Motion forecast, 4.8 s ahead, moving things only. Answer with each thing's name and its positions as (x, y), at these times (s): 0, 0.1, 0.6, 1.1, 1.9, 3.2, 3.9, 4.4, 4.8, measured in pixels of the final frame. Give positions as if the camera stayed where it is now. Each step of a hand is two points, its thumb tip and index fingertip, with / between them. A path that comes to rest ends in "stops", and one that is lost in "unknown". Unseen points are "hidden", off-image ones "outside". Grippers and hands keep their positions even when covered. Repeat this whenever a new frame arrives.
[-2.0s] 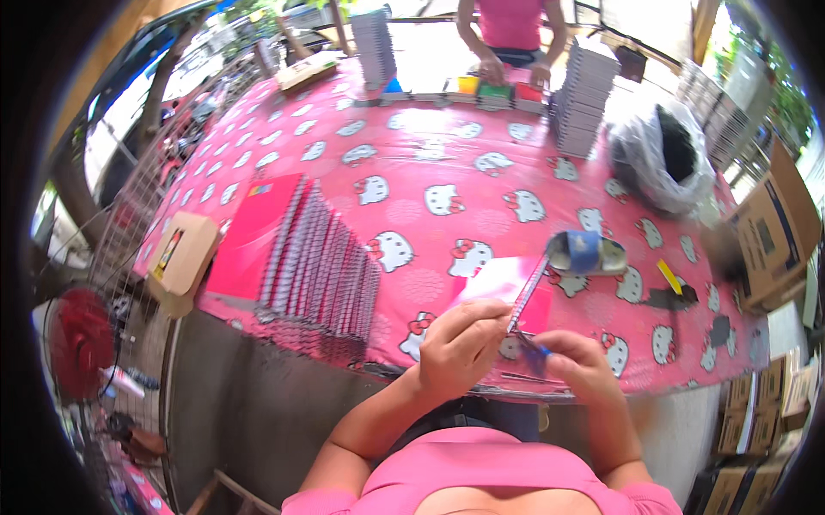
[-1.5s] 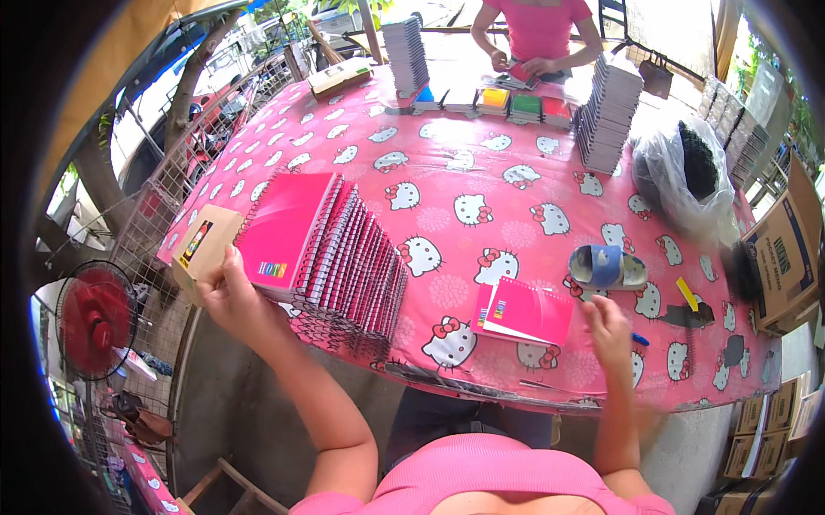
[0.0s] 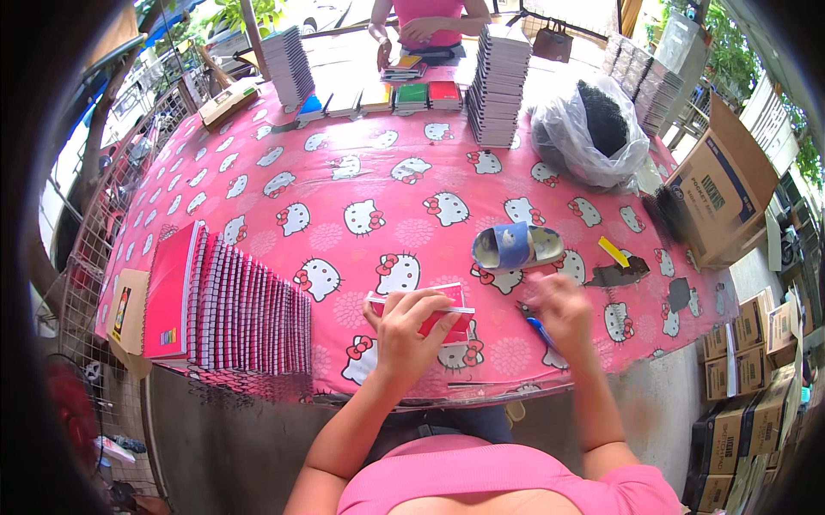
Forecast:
blue slide sandal: (518, 246) (518, 246) (518, 246) (518, 246) (523, 245) (489, 234) (500, 258) stops
blue-handled cutting pliers: (536, 324) (536, 324) (536, 324) (536, 324) (536, 324) (536, 324) (476, 361) (510, 332) (548, 319)
pink spiral notebook: (434, 313) (435, 315) (437, 317) (437, 314) (437, 316) (440, 310) (428, 304) (418, 297) (294, 357)
black spiral coil: hidden (493, 309) (496, 301) (482, 314) (502, 324) (444, 302) (444, 308) (432, 291) hidden
left hand: (456, 315)/(448, 303) (455, 317)/(446, 306) (456, 320)/(448, 310) (456, 321)/(447, 308) (454, 325)/(444, 305) (402, 311)/(396, 291) (441, 337)/(428, 329) (421, 320)/(415, 315) (274, 414)/(215, 376)
right hand: (533, 303)/(531, 279) (493, 321)/(489, 297) (499, 305)/(491, 292) (477, 318)/(487, 302) (533, 263)/(541, 231) (511, 255)/(511, 227) (471, 372)/(478, 338) (507, 344)/(514, 320) (342, 379)/(289, 317)

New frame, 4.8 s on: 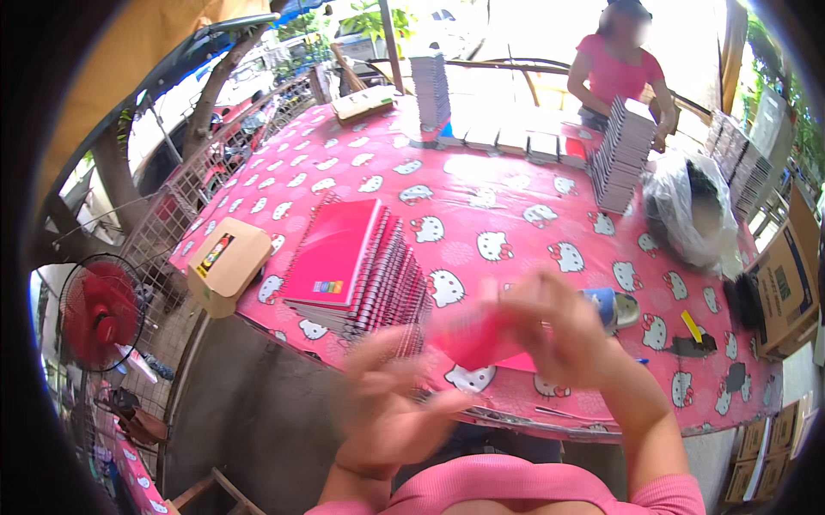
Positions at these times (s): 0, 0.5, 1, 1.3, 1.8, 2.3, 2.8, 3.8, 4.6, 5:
pink spiral notebook: (474, 335) (322, 254) (327, 244) stops
bunch of black spiral coils: hidden hidden hidden hidden (735, 289) (732, 273) (708, 299) (669, 355) stops
left hand: (440, 378)/(400, 331) (249, 281)/(253, 262) (535, 414)/(538, 401) (531, 413)/(534, 398) (534, 405)/(534, 394) (538, 399)/(540, 378) (529, 409)/(534, 386) (544, 337)/(545, 330) (555, 346)/(551, 338) (546, 343)/(543, 329)
right hand: (505, 362)/(495, 298) (366, 217)/(380, 178) (719, 304)/(734, 287) (726, 312)/(743, 294) (727, 308)/(739, 297) (730, 294)/(740, 278) (690, 330)/(709, 299) (716, 333)/(722, 332) (586, 349)/(589, 335) (578, 350)/(579, 340)

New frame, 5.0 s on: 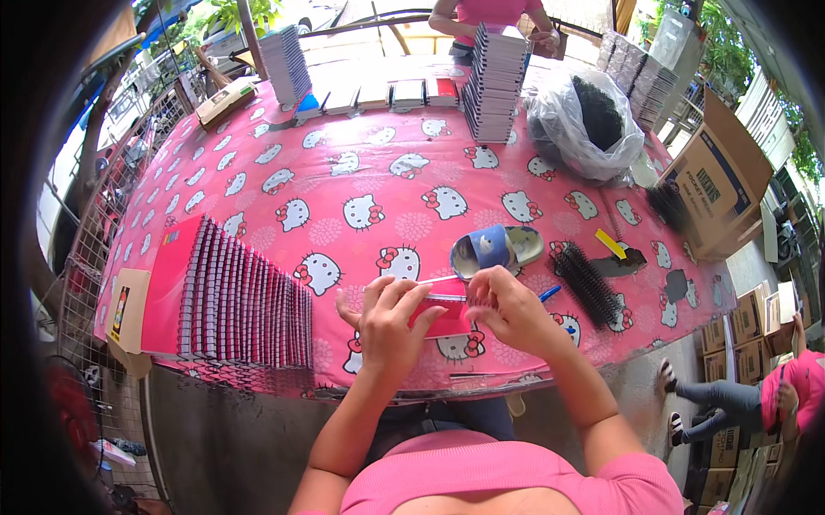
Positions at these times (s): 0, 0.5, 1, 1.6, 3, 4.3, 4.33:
blue slide sandal: (496, 250) (496, 250) (528, 257) (479, 246) (464, 231) stops
blue-handled cutting pliers: (548, 295) (548, 295) (548, 295) (548, 295) (490, 353) (523, 336) (523, 336)
pink spiral notebook: (431, 306) (427, 312) (443, 298) (430, 298) (436, 307) (179, 275) (180, 275)
black spiral coil: (472, 300) (467, 307) (491, 297) (455, 289) (451, 311) hidden hidden
left hand: (436, 306)/(427, 292) (434, 314)/(424, 303) (450, 299)/(436, 283) (408, 286)/(390, 262) (435, 343)/(431, 329) (133, 314)/(121, 308) (134, 314)/(121, 308)
right hand: (475, 304)/(473, 293) (471, 303)/(470, 290) (501, 271)/(499, 251) (475, 272)/(462, 246) (491, 370)/(494, 332) (571, 269)/(587, 251) (570, 270)/(585, 255)

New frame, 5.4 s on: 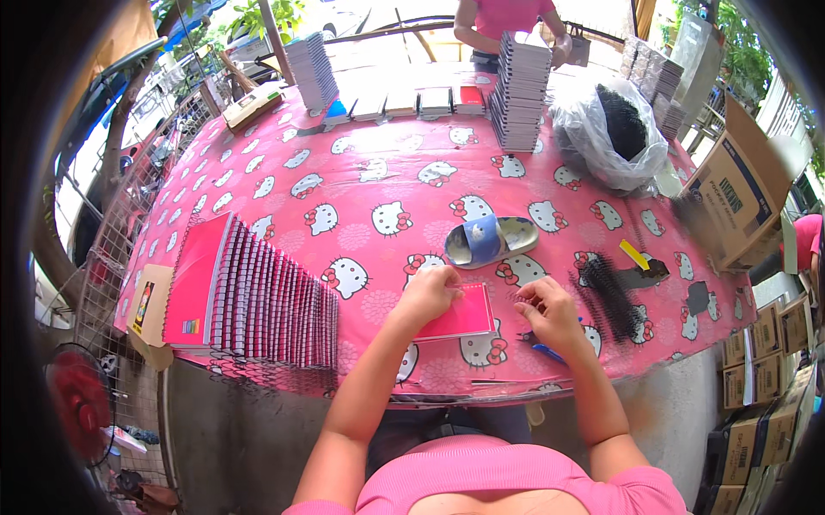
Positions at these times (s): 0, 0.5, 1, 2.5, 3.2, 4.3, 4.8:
pink spiral notebook: (452, 313) (452, 308) (450, 302) (469, 306) (466, 305) stops
black spiral coil: (541, 306) (550, 305) (539, 295) (513, 298) (498, 304) stops
left hand: (458, 292)/(455, 280) (455, 281)/(458, 269) (446, 283)/(449, 272) (461, 300)/(474, 285) (471, 306)/(466, 288) (478, 312)/(468, 302) (477, 313)/(469, 301)
right hand: (520, 303)/(524, 293) (528, 303)/(533, 293) (505, 295)/(512, 281) (489, 302)/(484, 289) (490, 312)/(494, 293) (496, 310)/(503, 295) (485, 305)/(495, 300)

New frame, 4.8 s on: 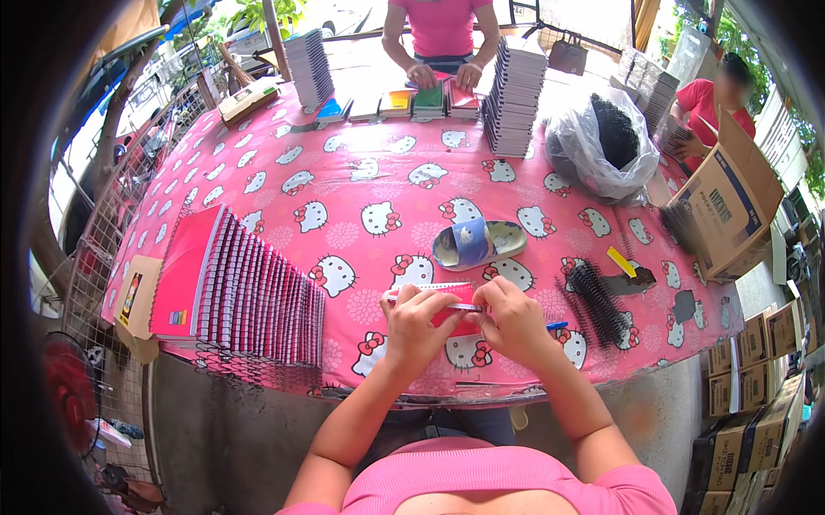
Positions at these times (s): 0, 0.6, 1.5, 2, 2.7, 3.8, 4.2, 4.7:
blue slide sandal: (478, 242) (490, 237) (486, 265) (497, 260) (496, 261) (496, 261) (492, 257) (497, 232)
blue-handled cutting pliers: (554, 327) (554, 327) (554, 327) (554, 327) (462, 365) (537, 341) stops
pink spiral notebook: (446, 309) (446, 311) (440, 317) (415, 308) (433, 314) (192, 267) (182, 271) (182, 271)
pink spiral notebook: hidden hidden hidden hidden hidden hidden (427, 318) (443, 300)
black spiral coil: (485, 309) (501, 314) (466, 313) (424, 303) (448, 314) hidden hidden hidden
left hand: (463, 315)/(454, 304) (460, 317)/(450, 304) (409, 305)/(402, 281) (418, 318)/(409, 310) (433, 336)/(431, 330) (133, 312)/(151, 290) (404, 333)/(396, 286) (435, 288)/(428, 275)
right hand: (471, 308)/(481, 303) (507, 257)/(511, 227) (476, 285)/(472, 262) (528, 305)/(529, 266) (468, 364)/(464, 354) (215, 230)/(229, 170) (495, 255)/(518, 231) (513, 276)/(525, 261)

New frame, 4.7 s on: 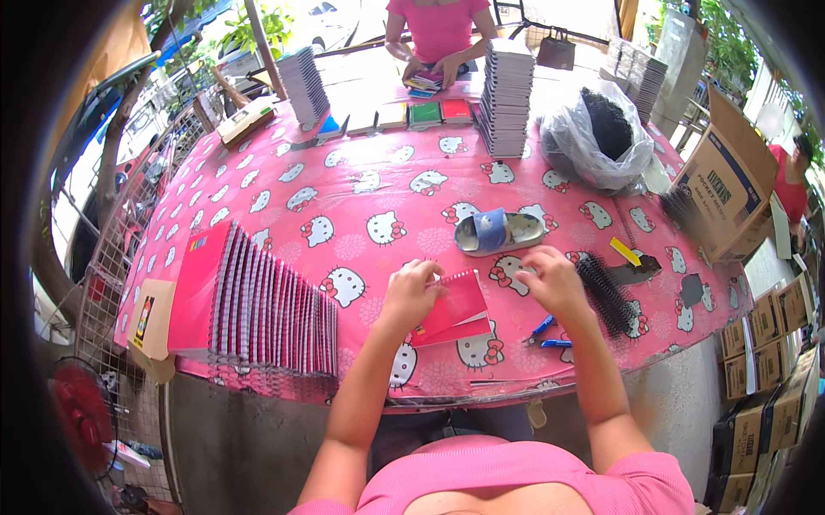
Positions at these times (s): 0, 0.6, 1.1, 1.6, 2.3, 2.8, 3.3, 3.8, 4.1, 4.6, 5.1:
blue slide sandal: (499, 232) (499, 232) (499, 232) (499, 232) (499, 232) (558, 221) (516, 289) (457, 270) (457, 277) (468, 263) (468, 263)
blue-handled cutting pliers: (545, 336) (545, 336) (545, 336) (545, 336) (545, 336) (545, 336) (545, 336) (545, 336) (545, 336) (549, 330) (463, 340)
pink spiral notebook: (451, 303) (454, 306) (453, 307) (453, 306) (452, 307) (451, 315) (450, 311) (442, 315) (445, 320) (421, 286) (432, 303)
black spiral coil: hidden hidden (517, 306) (505, 292) (490, 299) (504, 314) (473, 313) (470, 313) (462, 311) (434, 286) (440, 299)
left hand: (443, 291)/(434, 280) (448, 302)/(448, 282) (461, 301)/(449, 292) (467, 302)/(450, 294) (463, 309)/(449, 296) (466, 317)/(448, 304) (462, 316)/(450, 295) (423, 309)/(414, 291) (410, 311)/(405, 292) (427, 316)/(412, 317) (434, 323)/(428, 319)
right hand: (517, 274)/(528, 258) (560, 296)/(558, 276) (499, 308)/(497, 292) (496, 296)/(492, 286) (485, 298)/(488, 288) (519, 253)/(525, 231) (513, 291)/(514, 267) (484, 282)/(475, 260) (466, 290)/(460, 264) (557, 342)/(547, 303) (470, 346)/(474, 315)

